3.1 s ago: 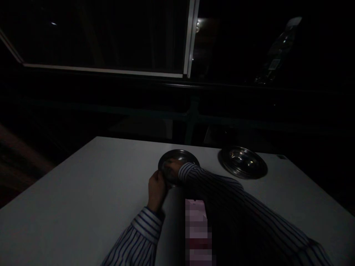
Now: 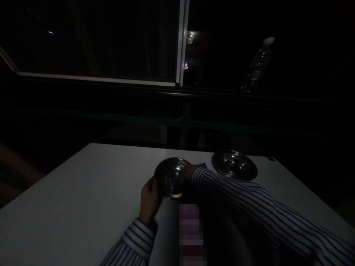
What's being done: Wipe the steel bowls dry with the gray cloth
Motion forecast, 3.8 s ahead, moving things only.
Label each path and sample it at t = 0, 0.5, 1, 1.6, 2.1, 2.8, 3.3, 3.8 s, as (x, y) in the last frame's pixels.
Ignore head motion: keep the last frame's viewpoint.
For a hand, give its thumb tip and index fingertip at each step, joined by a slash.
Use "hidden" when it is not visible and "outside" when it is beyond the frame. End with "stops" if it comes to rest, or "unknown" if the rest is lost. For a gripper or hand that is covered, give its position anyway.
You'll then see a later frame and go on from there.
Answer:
steel bowl: (173, 177) (175, 175) (176, 177) (175, 178) (177, 178) (184, 168) (194, 170) (192, 166)
gray cloth: hidden (164, 186) (172, 171) (195, 179) (229, 206) hidden hidden hidden
left hand: (158, 179)/(160, 176) (155, 176)/(164, 182) (160, 179)/(164, 180) (156, 179)/(161, 185) (157, 177)/(160, 182) (162, 173)/(163, 165) (178, 166)/(180, 169) (178, 164)/(176, 165)

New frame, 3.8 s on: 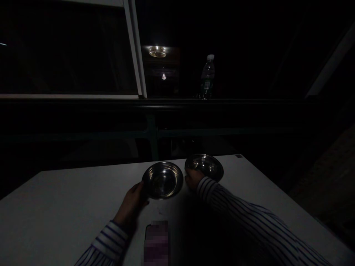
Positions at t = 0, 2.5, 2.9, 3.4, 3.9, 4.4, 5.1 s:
steel bowl: (163, 180) (163, 179) (164, 181) (163, 180) (183, 172) (199, 165) (202, 167)
steel bowl: hidden (163, 182) (164, 183) (163, 183) (184, 175) (199, 167) (203, 169)
gray cloth: hidden hidden hidden hidden hidden (195, 220) (198, 213)
left hand: (145, 181)/(146, 182) (146, 167)/(145, 179) (142, 166)/(145, 172) (148, 171)/(154, 172) (175, 163)/(178, 167) (189, 158)/(191, 162) (182, 188)/(181, 187)

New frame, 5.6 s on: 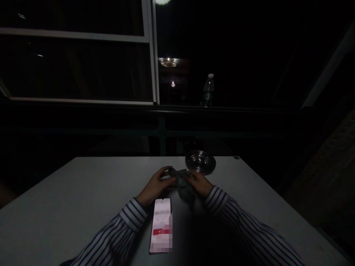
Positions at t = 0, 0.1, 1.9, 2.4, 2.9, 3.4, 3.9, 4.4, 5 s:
gray cloth: (184, 186) (180, 184) (148, 179) (146, 164) (143, 176) (152, 186) (152, 180) stops
left hand: (176, 179)/(174, 169) (169, 175)/(168, 171) (121, 164)/(122, 161) (119, 154)/(118, 149) (118, 150)/(118, 149) (137, 162)/(136, 161) (136, 195)/(135, 183) (131, 203)/(134, 191) (126, 202)/(127, 203)
right hand: (184, 178)/(182, 178) (181, 175)/(180, 177) (164, 151)/(164, 151) (164, 149)/(165, 147) (169, 154)/(168, 151) (169, 162)/(169, 161) (169, 193)/(164, 184) (176, 198)/(170, 193) (175, 191)/(172, 191)

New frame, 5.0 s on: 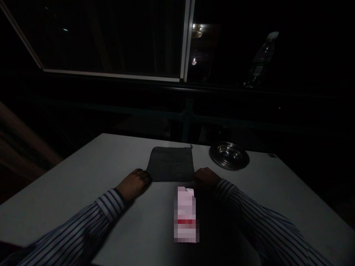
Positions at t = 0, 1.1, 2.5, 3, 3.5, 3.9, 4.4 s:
gray cloth: (171, 164) (170, 171) (169, 166) stops
left hand: (149, 183)/(149, 184) (146, 175)/(147, 178) (149, 163)/(148, 163) (150, 162)/(149, 167) (162, 180)/(160, 167) (166, 177)/(165, 166) (167, 179)/(167, 167)
right hand: (196, 180)/(193, 179) (199, 173)/(197, 176) (188, 156)/(189, 155) (186, 168)/(181, 163) (188, 169)/(183, 162) (172, 175)/(169, 165) (178, 173)/(174, 164)

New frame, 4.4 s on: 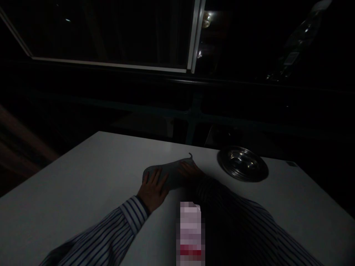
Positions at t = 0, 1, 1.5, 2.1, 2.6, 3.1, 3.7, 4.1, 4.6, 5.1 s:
gray cloth: (171, 174) (177, 184) (178, 185) (177, 179) (174, 169) (173, 167) (173, 173) (173, 176) stops
left hand: (168, 188)/(168, 174) (172, 170)/(167, 172) (182, 160)/(179, 162) (184, 149)/(181, 152) (172, 141)/(170, 143) (169, 145)/(168, 145) (163, 161)/(166, 161) (161, 183)/(166, 182) (159, 185)/(164, 184) (157, 186)/(164, 185)
right hand: (181, 181)/(176, 169) (200, 163)/(201, 163) (199, 162)/(197, 162) (196, 156)/(196, 152) (186, 146)/(187, 145) (185, 146)/(185, 144) (188, 164)/(185, 163) (187, 184)/(184, 182) (186, 190)/(183, 188) (185, 195)/(180, 190)

